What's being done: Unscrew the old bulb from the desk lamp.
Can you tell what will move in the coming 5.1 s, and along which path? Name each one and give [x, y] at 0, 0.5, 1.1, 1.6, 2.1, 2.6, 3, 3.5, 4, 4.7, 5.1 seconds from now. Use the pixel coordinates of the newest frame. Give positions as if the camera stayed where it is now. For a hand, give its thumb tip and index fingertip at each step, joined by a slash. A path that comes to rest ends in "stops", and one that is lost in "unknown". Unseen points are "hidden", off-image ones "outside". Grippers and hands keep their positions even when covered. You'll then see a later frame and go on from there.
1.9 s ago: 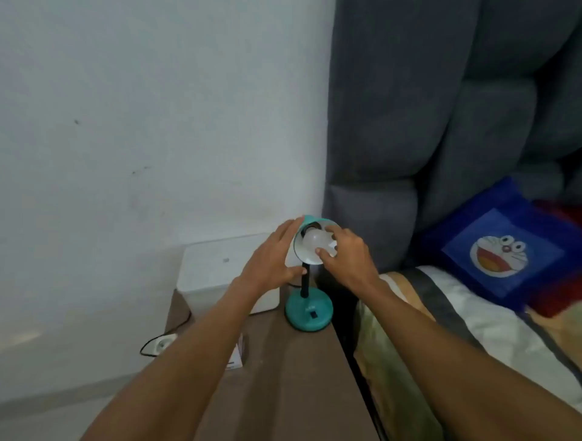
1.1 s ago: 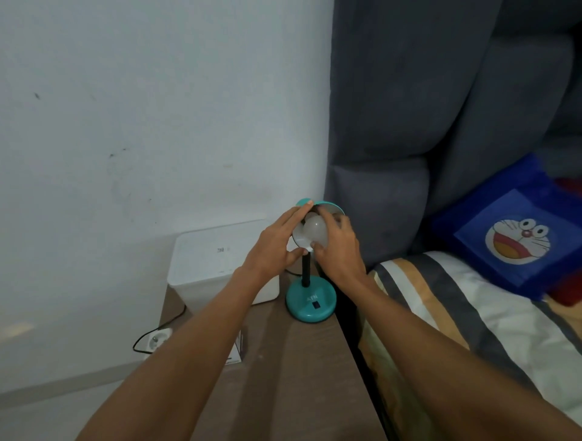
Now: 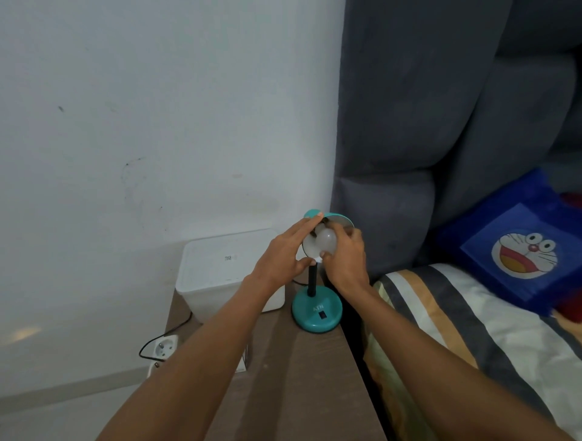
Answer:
right hand: [321, 252]/[329, 224] [315, 246]/[333, 223] [318, 242]/[327, 221] [317, 241]/[328, 223] [321, 242]/[335, 223] [320, 244]/[335, 223] [316, 239]/[336, 225] [316, 236]/[327, 222] [319, 243]/[328, 220] stops

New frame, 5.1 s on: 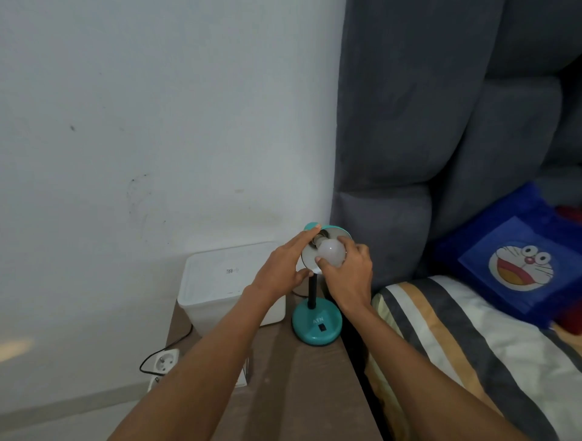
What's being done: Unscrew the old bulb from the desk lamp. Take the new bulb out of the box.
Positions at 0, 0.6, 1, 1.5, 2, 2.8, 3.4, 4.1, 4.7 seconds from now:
white light bulb: [330, 250] [304, 290] [279, 341] [280, 352] hidden hidden hidden [286, 346] [286, 346]
purple and white bulb carton: [243, 376] [243, 376] [243, 376] [226, 361] stops
left hand: [311, 274]/[317, 225] [267, 321]/[241, 274] [236, 373]/[212, 328] [240, 374]/[222, 334] [239, 373]/[220, 332] [239, 374]/[219, 330] stops
right hand: [318, 257]/[340, 237] [302, 303]/[317, 272] [279, 346]/[290, 324] [280, 359]/[290, 336] [233, 350]/[228, 333] [226, 360]/[223, 339] [230, 340]/[228, 332] [234, 338]/[236, 330] [233, 350]/[227, 336]

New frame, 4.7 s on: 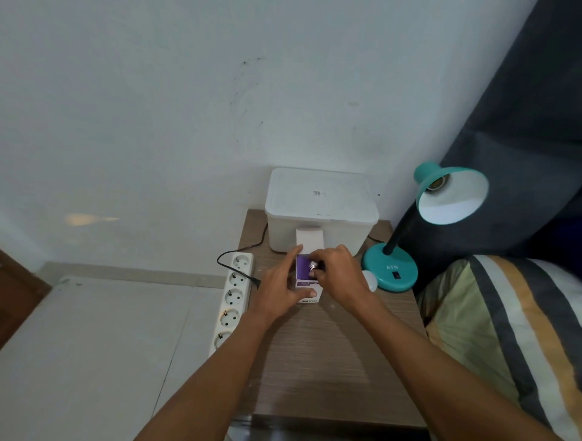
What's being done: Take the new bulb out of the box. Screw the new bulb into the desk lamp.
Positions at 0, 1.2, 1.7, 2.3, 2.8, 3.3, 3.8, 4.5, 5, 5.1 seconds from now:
white light bulb: [314, 266] [339, 273] [341, 283] [340, 300] [337, 301] [356, 283] [442, 247] [466, 207] [458, 203] [456, 202]
purple and white bulb carton: [308, 277] [311, 277] [310, 277] [310, 277] [311, 278] [311, 278] [322, 293] stops
left hand: [318, 294]/[300, 244] [315, 295]/[298, 244] [315, 295]/[294, 247] [315, 292]/[298, 247] [314, 293]/[311, 253] [319, 294]/[309, 245] [404, 258]/[395, 194] [433, 230]/[442, 168] [431, 221]/[442, 169] [434, 221]/[443, 168]
right hand: [313, 270]/[308, 255] [337, 239]/[334, 243] [321, 244]/[319, 247] [310, 272]/[318, 256] [309, 274]/[326, 265] [355, 251]/[352, 247] [444, 220]/[446, 217] [450, 211]/[471, 192] [446, 209]/[466, 187] [446, 215]/[467, 187]

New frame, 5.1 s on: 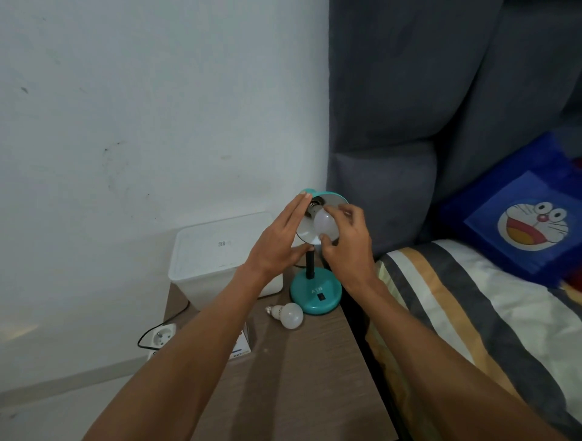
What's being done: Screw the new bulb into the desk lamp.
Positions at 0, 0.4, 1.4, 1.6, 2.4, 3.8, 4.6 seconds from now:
right hand: [321, 236]/[328, 207] [315, 225]/[335, 212] [313, 231]/[327, 207] [313, 230]/[326, 207] [314, 228]/[334, 207] [320, 212]/[335, 203] [311, 231]/[325, 207]

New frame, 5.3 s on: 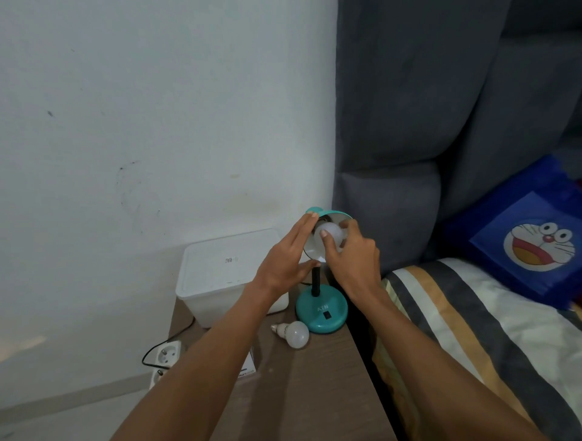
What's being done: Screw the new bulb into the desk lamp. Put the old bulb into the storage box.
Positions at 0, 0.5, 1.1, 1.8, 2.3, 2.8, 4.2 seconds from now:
left hand: [321, 262]/[313, 215] [317, 261]/[309, 215] [318, 261]/[312, 215] [318, 260]/[310, 215] [318, 259]/[310, 215] [316, 259]/[310, 214] [226, 283]/[184, 248]
right hand: [325, 231]/[341, 224] [322, 233]/[341, 225] [321, 235]/[336, 219] [321, 233]/[339, 232] [327, 230]/[342, 239] [323, 229]/[343, 235] [237, 264]/[262, 235]

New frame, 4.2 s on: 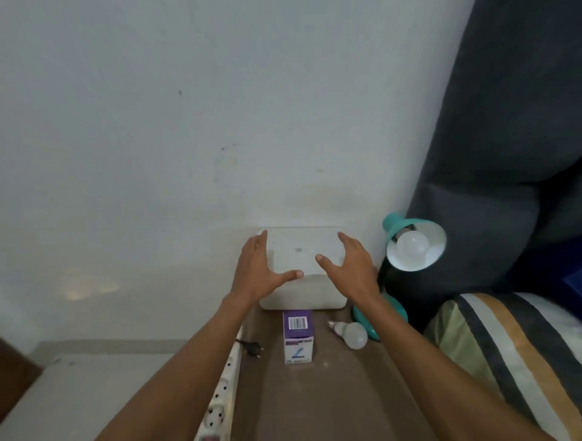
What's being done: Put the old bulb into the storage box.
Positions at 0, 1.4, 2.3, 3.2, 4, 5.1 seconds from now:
white light bulb: [351, 334] [351, 334] [351, 334] [345, 332] [320, 262] [303, 273]
white storage box lid: [301, 250] [301, 279] outside [320, 440] stops
left hand: [303, 270]/[265, 230] [289, 327]/[255, 275] outside/[252, 432] [280, 286]/[247, 262] [287, 271]/[255, 252] [279, 302]/[253, 288]
right hand: [318, 254]/[343, 231] [313, 326]/[354, 274] outside/[389, 433] [342, 346]/[356, 320] [319, 273]/[329, 252] [337, 286]/[341, 280]

